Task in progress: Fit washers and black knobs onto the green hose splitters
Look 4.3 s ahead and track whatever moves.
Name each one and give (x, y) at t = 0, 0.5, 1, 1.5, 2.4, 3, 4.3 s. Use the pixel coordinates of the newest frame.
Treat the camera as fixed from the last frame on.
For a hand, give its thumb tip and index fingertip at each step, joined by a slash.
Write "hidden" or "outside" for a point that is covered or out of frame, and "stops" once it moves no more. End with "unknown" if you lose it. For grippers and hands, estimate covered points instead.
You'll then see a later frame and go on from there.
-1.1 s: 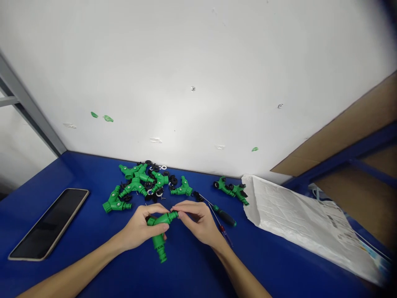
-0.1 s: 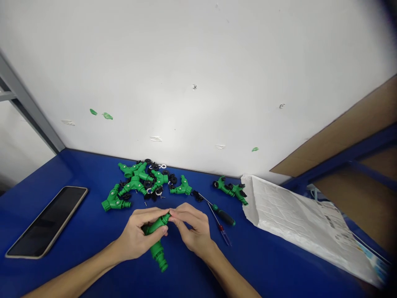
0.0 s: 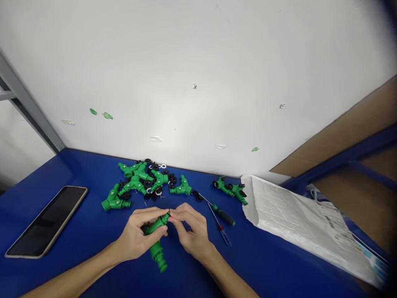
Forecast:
green Y hose splitter: (156, 239) (155, 235) (153, 235) (140, 207) (144, 202) (148, 209) (148, 212)
left hand: (165, 226)/(174, 212) (164, 223)/(168, 210) (164, 224)/(164, 213) (149, 190)/(147, 182) (150, 191)/(144, 178) (160, 201)/(150, 192) (158, 200)/(150, 194)
right hand: (171, 218)/(169, 222) (169, 213)/(169, 213) (166, 215)/(167, 220) (175, 190)/(175, 192) (176, 191)/(175, 195) (170, 203)/(172, 210) (168, 212)/(165, 209)

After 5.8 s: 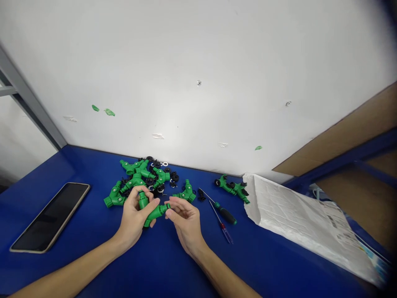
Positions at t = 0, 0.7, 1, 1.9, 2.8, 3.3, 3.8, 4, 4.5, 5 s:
green Y hose splitter: (151, 212) (152, 211) (158, 210) (170, 221) (167, 219) (169, 228) (168, 229) (167, 227) (163, 219) (160, 213)
black knob: hidden hidden hidden hidden hidden hidden hidden (173, 180) (187, 190) (179, 208)
black rubber ring washer: (167, 207) (170, 206) (176, 204) (186, 207) (185, 222) (185, 232) (186, 233) (185, 233) (182, 220) hidden
left hand: (160, 197)/(149, 194) (160, 198)/(151, 194) (162, 209)/(157, 187) (169, 218)/(172, 197) (173, 212)/(176, 210) (178, 222)/(172, 220) (180, 224)/(172, 221) (179, 222)/(172, 221) (173, 213)/(166, 211) (169, 210)/(160, 205)
right hand: (165, 213)/(168, 201) (168, 213)/(169, 211) (174, 207)/(173, 201) (188, 211)/(183, 204) (187, 198)/(182, 205) (190, 194)/(185, 194) (173, 185)/(172, 185) (173, 185)/(171, 184) (188, 191)/(183, 188) (180, 212)/(178, 204)

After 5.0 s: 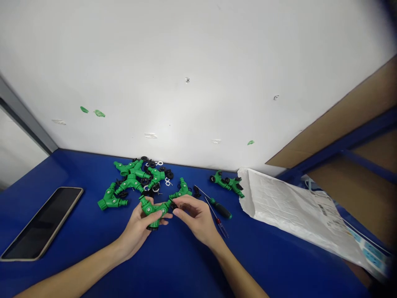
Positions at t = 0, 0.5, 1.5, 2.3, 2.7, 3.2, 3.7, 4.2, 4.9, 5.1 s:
black knob: (173, 205) (167, 208) (168, 208) (169, 212) (163, 212) (165, 217) (161, 213) (160, 211) stops
left hand: (164, 209)/(154, 204) (161, 207)/(154, 205) (163, 220)/(160, 220) (164, 227)/(167, 227) (165, 216)/(155, 211) (170, 222)/(159, 207) (159, 206)/(154, 200) (158, 204)/(152, 199) (156, 202)/(152, 198) (156, 200)/(152, 197)
right hand: (174, 210)/(172, 202) (168, 211)/(166, 206) (167, 213)/(167, 215) (164, 215)/(169, 219) (164, 208)/(166, 217) (172, 184)/(173, 183) (175, 184)/(175, 183) (174, 179)/(174, 180) stops

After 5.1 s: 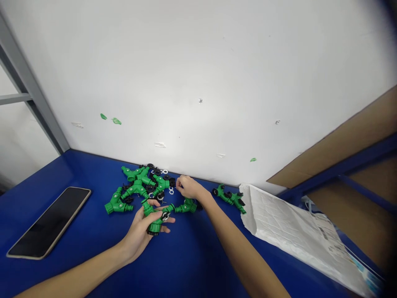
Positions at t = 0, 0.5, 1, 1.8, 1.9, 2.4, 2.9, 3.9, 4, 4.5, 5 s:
left hand: (164, 208)/(158, 204) (167, 211)/(161, 207) (167, 213)/(164, 208) stops
right hand: (179, 187)/(178, 188) (171, 214)/(169, 220) (171, 214)/(166, 222) (169, 215)/(163, 212) (170, 215)/(164, 211) (170, 216)/(165, 215) (173, 217)/(167, 217) (174, 218)/(168, 219) (174, 218)/(169, 221) (173, 219)/(168, 220) (170, 215)/(168, 220)

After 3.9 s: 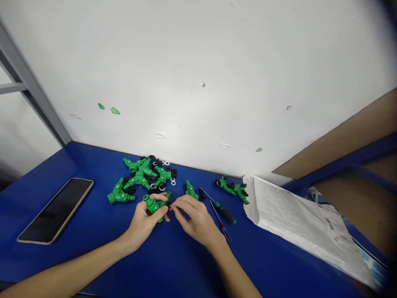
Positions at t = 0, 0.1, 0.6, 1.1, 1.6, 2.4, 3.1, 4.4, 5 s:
red and purple handled screwdriver: (222, 225) (222, 225) (222, 225) (222, 225) (222, 225) (222, 225) (205, 214) (199, 211) (199, 212)
right hand: (175, 208)/(170, 208) (176, 207)/(171, 211) (175, 208)/(170, 209) (172, 205)/(170, 210) (175, 208)/(169, 211) (187, 206)/(187, 209) (211, 219)/(205, 213) (203, 217)/(197, 210) (203, 216)/(197, 210)

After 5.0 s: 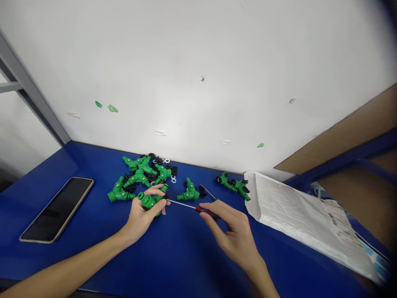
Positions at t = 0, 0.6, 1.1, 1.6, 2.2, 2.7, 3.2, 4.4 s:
red and purple handled screwdriver: (199, 209) (197, 210) (197, 209) (195, 207) (195, 207) (195, 210) (195, 211) (194, 216)
left hand: (165, 198)/(165, 197) (165, 199)/(165, 206) (165, 199)/(166, 199) (163, 197)/(166, 198) (165, 199)/(166, 205) (164, 199)/(166, 201) stops
right hand: (204, 213)/(198, 207) (198, 215)/(197, 210) (197, 212)/(195, 211) (196, 209)/(194, 206) (196, 208)/(197, 212) (197, 210)/(195, 212) (195, 212)/(193, 211) (192, 217)/(194, 225)

